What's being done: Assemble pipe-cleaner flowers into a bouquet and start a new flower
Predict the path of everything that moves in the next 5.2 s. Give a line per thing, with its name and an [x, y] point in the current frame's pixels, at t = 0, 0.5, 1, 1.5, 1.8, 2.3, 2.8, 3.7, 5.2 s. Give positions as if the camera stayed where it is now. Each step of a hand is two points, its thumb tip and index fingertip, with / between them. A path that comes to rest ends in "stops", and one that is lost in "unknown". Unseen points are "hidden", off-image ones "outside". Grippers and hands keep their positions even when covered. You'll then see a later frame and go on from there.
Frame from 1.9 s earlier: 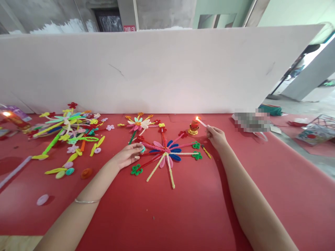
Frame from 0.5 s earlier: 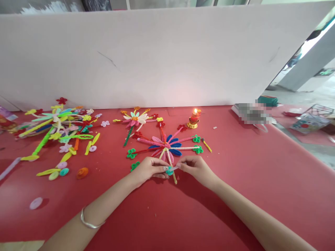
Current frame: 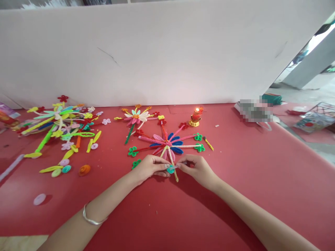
translucent glue stick: [177, 167] [177, 167] [177, 168] [186, 147] [189, 145] [184, 154] [181, 157] [177, 163] [188, 153]
teal pipe-cleaner coil: [171, 169] [170, 169] [170, 169] [170, 168] [163, 159] [164, 163] [163, 170] [170, 180] [171, 180]
left hand: [172, 167]/[172, 166] [172, 167]/[172, 167] [172, 166]/[172, 167] [171, 166]/[170, 165] [163, 160]/[162, 156] [165, 162]/[163, 160] [164, 168]/[164, 169] [167, 176]/[167, 177] [161, 173]/[172, 171]
right hand: [178, 164]/[177, 168] [180, 166]/[177, 168] [183, 171]/[177, 174] [194, 151]/[186, 150] [188, 155]/[186, 149] [178, 166]/[184, 162] unknown

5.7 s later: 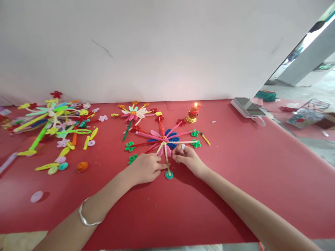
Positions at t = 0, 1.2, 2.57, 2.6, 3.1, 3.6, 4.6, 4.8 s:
translucent glue stick: [183, 147] [175, 145] [194, 132] [197, 130] [214, 107] [209, 108] [200, 111] [200, 110]
pale pink pipe-cleaner coil: [61, 160] [61, 160] [89, 142] [92, 140] [138, 146] [138, 152] stops
left hand: [159, 168]/[168, 167] [159, 162]/[168, 161] [94, 141]/[90, 142] [98, 140]/[93, 141] [140, 145]/[140, 145] [140, 151]/[142, 150] stops
right hand: [173, 157]/[183, 154] [177, 150]/[176, 147] [195, 136]/[191, 134] [197, 135]/[193, 132] [214, 112]/[216, 113] unknown

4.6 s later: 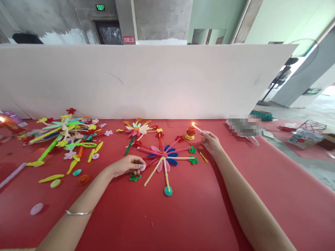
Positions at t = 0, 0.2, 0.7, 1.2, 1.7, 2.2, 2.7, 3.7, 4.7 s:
translucent glue stick: [199, 130] [199, 129] [199, 130] [198, 129] [198, 129] [199, 129] [199, 129] [200, 129] [173, 170]
pale pink pipe-cleaner coil: [142, 167] [143, 167] [143, 168] [143, 167] [143, 168] [143, 167] [131, 152] [129, 183] [160, 174]
left hand: [144, 167]/[144, 167] [143, 167]/[144, 167] [143, 167]/[144, 167] [143, 167]/[144, 167] [143, 167]/[144, 167] [143, 168]/[145, 167] [129, 154]/[130, 153] [131, 183]/[131, 184] [161, 174]/[162, 172]
right hand: [203, 133]/[204, 134] [202, 134]/[203, 134] [202, 134]/[203, 133] [202, 133]/[203, 134] [202, 133]/[203, 133] [204, 132]/[204, 135] [204, 132]/[205, 135] [204, 132]/[205, 134] [176, 171]/[175, 170]

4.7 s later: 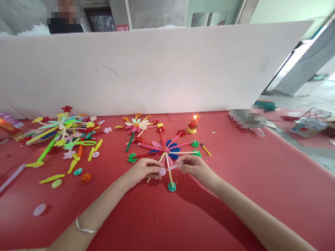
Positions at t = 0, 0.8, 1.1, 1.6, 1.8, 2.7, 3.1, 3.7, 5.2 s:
translucent glue stick: [175, 166] [173, 173] [173, 174] [176, 165] [174, 167] [153, 161] [153, 162] stops
pale pink pipe-cleaner coil: [162, 172] [166, 176] [166, 177] [161, 175] [156, 175] [142, 183] [144, 181] [145, 182] [151, 181]
left hand: [163, 170]/[164, 168] [168, 173]/[168, 175] [167, 173]/[168, 176] [164, 171]/[164, 174] [159, 172]/[157, 174] [147, 181]/[143, 176] [147, 180]/[143, 175] [147, 181]/[145, 175] [153, 179]/[152, 175]
right hand: [178, 167]/[177, 165] [177, 174]/[173, 176] [177, 175]/[172, 178] [181, 164]/[183, 166] [178, 166]/[180, 168] [156, 161]/[157, 167] [155, 161]/[158, 169] [155, 162]/[158, 168] [158, 165]/[156, 172]

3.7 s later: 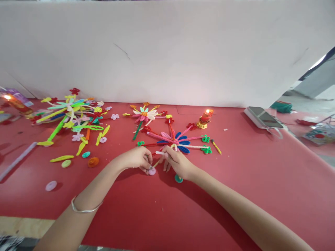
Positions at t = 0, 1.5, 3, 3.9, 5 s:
translucent glue stick: [161, 153] [162, 155] [162, 154] [162, 158] [166, 164]
pale pink pipe-cleaner coil: [152, 171] [157, 171] stops
left hand: [154, 170]/[152, 165] [159, 169]/[158, 165] [161, 170]/[157, 170] [158, 171]/[157, 171] [155, 172]/[156, 172]
right hand: [164, 152]/[165, 159] [166, 155]/[163, 162] [167, 155]/[165, 163] [167, 160]/[165, 167] [172, 166]/[167, 172]

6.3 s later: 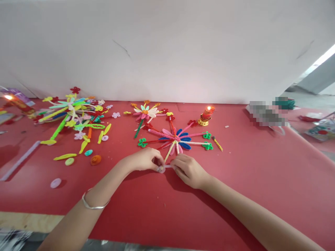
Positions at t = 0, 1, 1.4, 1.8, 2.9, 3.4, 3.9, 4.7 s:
left hand: [160, 172]/[163, 169] [160, 170]/[164, 168] [160, 164]/[164, 166] [163, 163]/[165, 162] stops
right hand: [175, 167]/[173, 171] [173, 171]/[169, 173] [173, 170]/[170, 174] [173, 170]/[170, 173] [170, 168]/[165, 169] [174, 167]/[175, 173] [170, 168]/[167, 169] [168, 168]/[169, 175]

